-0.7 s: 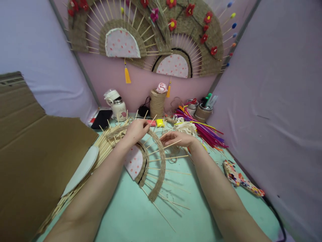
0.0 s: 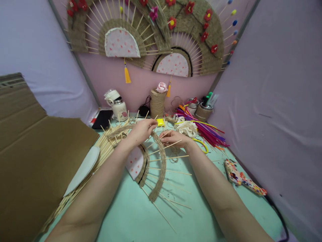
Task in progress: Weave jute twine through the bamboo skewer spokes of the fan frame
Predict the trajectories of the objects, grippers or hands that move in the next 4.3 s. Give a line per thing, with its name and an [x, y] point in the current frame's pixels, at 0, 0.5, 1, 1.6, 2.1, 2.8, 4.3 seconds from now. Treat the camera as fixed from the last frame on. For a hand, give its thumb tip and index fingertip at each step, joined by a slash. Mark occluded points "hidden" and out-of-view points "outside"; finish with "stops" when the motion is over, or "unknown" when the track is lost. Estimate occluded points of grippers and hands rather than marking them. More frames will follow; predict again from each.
fan frame with bamboo spokes: [142, 148] [140, 150] [141, 146] [141, 146] [139, 143] [140, 138] [148, 132]
loose strand of jute twine: [170, 149] [170, 151] [170, 147] [175, 138] [176, 139] [167, 145] [172, 132]
left hand: [156, 125]/[158, 125] [159, 133]/[156, 137] [155, 124]/[152, 129] [153, 123]/[151, 128] [149, 121]/[148, 125] [147, 116]/[146, 120] [147, 115]/[147, 106]
right hand: [160, 141]/[160, 141] [161, 144]/[160, 142] [166, 142]/[165, 140] [184, 138]/[186, 138] [184, 145]/[186, 146] [168, 151]/[170, 151] [174, 134]/[170, 133]

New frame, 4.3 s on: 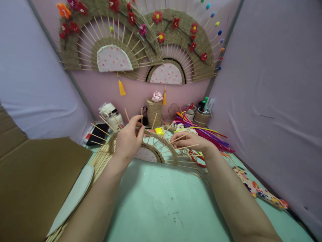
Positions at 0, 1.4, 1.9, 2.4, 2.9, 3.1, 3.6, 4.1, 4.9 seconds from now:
fan frame with bamboo spokes: [146, 145] [146, 146] [139, 141] [139, 141] [142, 143] [144, 145] [144, 148] [147, 150] [158, 112]
loose strand of jute twine: [172, 143] [178, 142] [188, 141] [189, 141] [188, 146] [183, 148] [180, 150] [182, 169] [181, 132]
left hand: [144, 128]/[143, 118] [155, 132]/[155, 133] [142, 123]/[142, 126] [142, 124]/[142, 126] [144, 126]/[144, 128] [146, 127]/[147, 130] [149, 129]/[150, 132] [155, 132]/[157, 130] [159, 137]/[165, 142]
right hand: [175, 145]/[171, 144] [182, 139]/[180, 140] [198, 137]/[198, 139] [202, 137]/[202, 140] [196, 145]/[195, 145] [186, 151]/[188, 153] [180, 145]/[169, 141] [162, 151]/[149, 137] [189, 121]/[182, 111]

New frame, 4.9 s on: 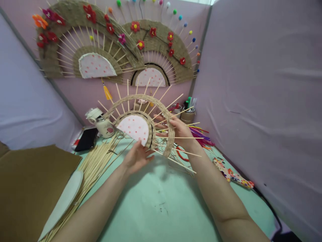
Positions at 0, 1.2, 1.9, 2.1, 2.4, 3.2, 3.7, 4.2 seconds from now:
fan frame with bamboo spokes: [140, 116] [129, 138] [128, 137] [128, 137] [128, 137] [132, 140] [135, 142] [134, 142]
loose strand of jute twine: [162, 132] [161, 161] [164, 163] [167, 166] [172, 168] [162, 180] [162, 181] [166, 181]
left hand: [143, 138]/[150, 142] [141, 157]/[148, 152] [141, 157]/[148, 152] [142, 157]/[148, 154] [142, 157]/[147, 154] [145, 159]/[151, 155] [148, 163]/[155, 160] [149, 173]/[159, 164]
right hand: [168, 121]/[162, 113] [162, 164]/[159, 161] [168, 167]/[162, 166] [174, 168]/[170, 171] [180, 172]/[176, 171] [164, 185]/[161, 188] [164, 183]/[162, 186] [165, 181]/[164, 184]

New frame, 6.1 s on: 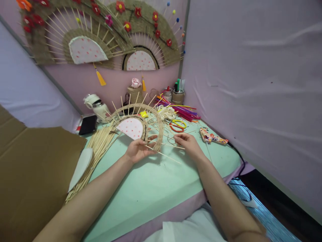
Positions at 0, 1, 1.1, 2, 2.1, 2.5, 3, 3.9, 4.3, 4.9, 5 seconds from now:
fan frame with bamboo spokes: [135, 118] [136, 122] [136, 122] [138, 122] [138, 122] [145, 125] [146, 125] [131, 122] stops
loose strand of jute twine: [172, 139] [170, 133] [170, 133] [178, 134] [178, 134] [176, 135] [177, 134] [167, 130] [165, 131] [169, 131] [169, 132]
left hand: [146, 144]/[155, 135] [147, 148]/[153, 133] [147, 148]/[152, 133] [147, 149]/[154, 140] [147, 149]/[154, 141] [150, 154]/[160, 146] [151, 156]/[160, 143] [138, 152]/[145, 142] [136, 154]/[145, 145] [135, 156]/[144, 144] [134, 156]/[143, 142]
right hand: [174, 136]/[174, 138] [169, 132]/[177, 138] [170, 132]/[178, 138] [184, 128]/[184, 129] [184, 128]/[184, 129] [179, 130]/[179, 132] [178, 129]/[178, 132] [165, 121]/[167, 124] [166, 125]/[166, 127] [169, 124]/[170, 126] [169, 124]/[171, 125]

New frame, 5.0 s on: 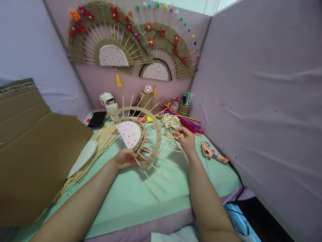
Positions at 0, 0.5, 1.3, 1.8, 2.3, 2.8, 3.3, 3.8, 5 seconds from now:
fan frame with bamboo spokes: [138, 124] [136, 123] [140, 127] [143, 129] [143, 130] [143, 130] [143, 131] [144, 133] [148, 137]
loose strand of jute twine: [172, 139] [172, 136] [171, 137] [168, 137] [167, 138] [168, 137] [172, 136] [177, 131] [171, 135]
left hand: [135, 156]/[146, 145] [130, 156]/[141, 146] [129, 163]/[143, 151] [134, 162]/[148, 150] [133, 162]/[146, 151] [129, 163]/[143, 154] [124, 161]/[140, 156] [122, 161]/[139, 157] [130, 139]/[143, 139]
right hand: [173, 132]/[174, 133] [174, 132]/[176, 131] [170, 132]/[171, 133] [167, 132]/[167, 133] [165, 135]/[165, 137] [168, 133]/[170, 137] [175, 130]/[175, 132] [184, 127]/[183, 127] [171, 131]/[172, 132]

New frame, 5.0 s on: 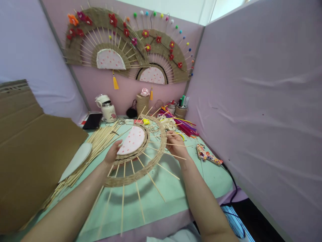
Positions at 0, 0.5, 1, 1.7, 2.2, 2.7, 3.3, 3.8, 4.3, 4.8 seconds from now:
fan frame with bamboo spokes: [144, 140] [141, 149] [140, 151] [138, 149] [140, 153] [140, 153] [134, 150] [131, 153] [135, 157] [135, 157]
loose strand of jute twine: [167, 137] [164, 138] [168, 137] [169, 137] [173, 133] [169, 137] [159, 130] [155, 118] [161, 118] [146, 127]
left hand: [125, 142]/[139, 141] [130, 146]/[139, 147] [130, 148]/[138, 150] [128, 146]/[137, 149] [131, 149]/[137, 152] [130, 150]/[136, 151] [122, 148]/[129, 147] [120, 149]/[127, 149] [123, 154]/[130, 154] [123, 154]/[130, 155]
right hand: [167, 134]/[168, 135] [162, 137]/[164, 138] [168, 134]/[172, 132] [176, 130]/[174, 130] [183, 128]/[179, 127] [177, 131]/[176, 129] [160, 126]/[160, 123] [159, 112]/[159, 110] [165, 112]/[165, 111] [147, 119]/[148, 118]

